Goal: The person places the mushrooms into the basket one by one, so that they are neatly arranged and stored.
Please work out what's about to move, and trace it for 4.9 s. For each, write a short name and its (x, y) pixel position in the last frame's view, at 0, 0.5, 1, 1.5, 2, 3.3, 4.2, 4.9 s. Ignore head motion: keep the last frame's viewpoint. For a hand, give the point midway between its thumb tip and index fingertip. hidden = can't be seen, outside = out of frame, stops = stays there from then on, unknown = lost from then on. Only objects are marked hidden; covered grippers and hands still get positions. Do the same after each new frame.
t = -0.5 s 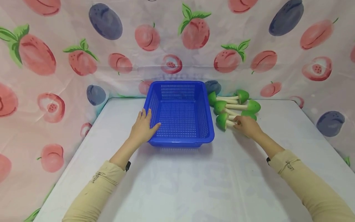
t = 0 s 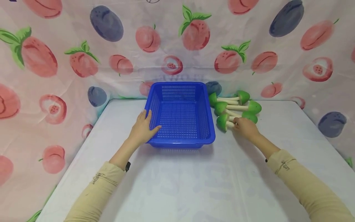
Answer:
green-capped toy mushroom: (230, 125) (230, 124) (231, 114) (229, 106) (221, 94) (177, 70) (166, 88) (173, 104)
right hand: (234, 126) (234, 125) (232, 117) (229, 107) (222, 95) (179, 73) (167, 89) (176, 104)

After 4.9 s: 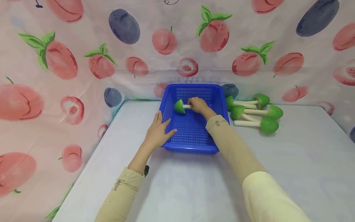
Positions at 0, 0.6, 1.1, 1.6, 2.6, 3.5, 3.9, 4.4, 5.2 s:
right hand: (190, 106) (192, 104) (197, 103) (195, 96) (194, 90) (186, 81) (182, 75) (197, 76) (239, 94)

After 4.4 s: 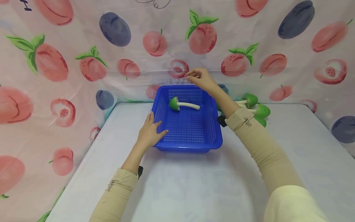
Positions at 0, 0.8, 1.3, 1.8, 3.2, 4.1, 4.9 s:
green-capped toy mushroom: (257, 121) (257, 121) (257, 121) (257, 121) (247, 120) (243, 105) (211, 98)
right hand: (187, 77) (227, 93) (245, 110) (250, 118) (253, 122) (249, 108) (215, 100)

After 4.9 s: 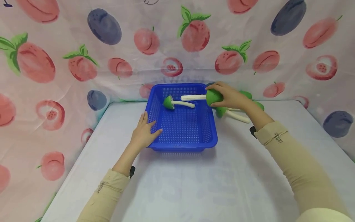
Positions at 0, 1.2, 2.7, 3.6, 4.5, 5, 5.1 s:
green-capped toy mushroom: (205, 97) (187, 110) (187, 107) stops
right hand: (209, 98) (192, 109) (192, 100) (202, 89) (207, 93) (220, 99) (223, 100)

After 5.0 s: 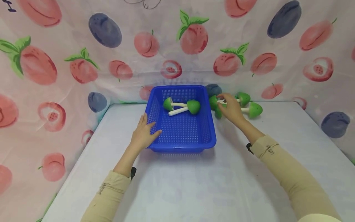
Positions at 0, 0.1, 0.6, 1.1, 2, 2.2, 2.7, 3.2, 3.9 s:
green-capped toy mushroom: (225, 115) (225, 115) (225, 115) (225, 115) (228, 114) (228, 113) (229, 107) (226, 99) (227, 89)
right hand: (218, 100) (221, 101) (231, 107) (237, 118) (235, 117) (235, 116) (232, 110) (229, 102) (223, 93)

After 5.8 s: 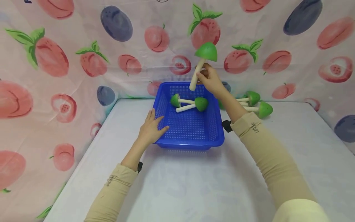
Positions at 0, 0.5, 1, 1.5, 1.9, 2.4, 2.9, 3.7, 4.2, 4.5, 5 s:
green-capped toy mushroom: (201, 64) (191, 68) (183, 78) (179, 87) (174, 92) (174, 99) (174, 107) (177, 112) stops
right hand: (197, 70) (189, 74) (183, 83) (180, 91) (175, 93) (175, 100) (177, 109) (183, 114) (182, 114) (180, 108) (178, 104)

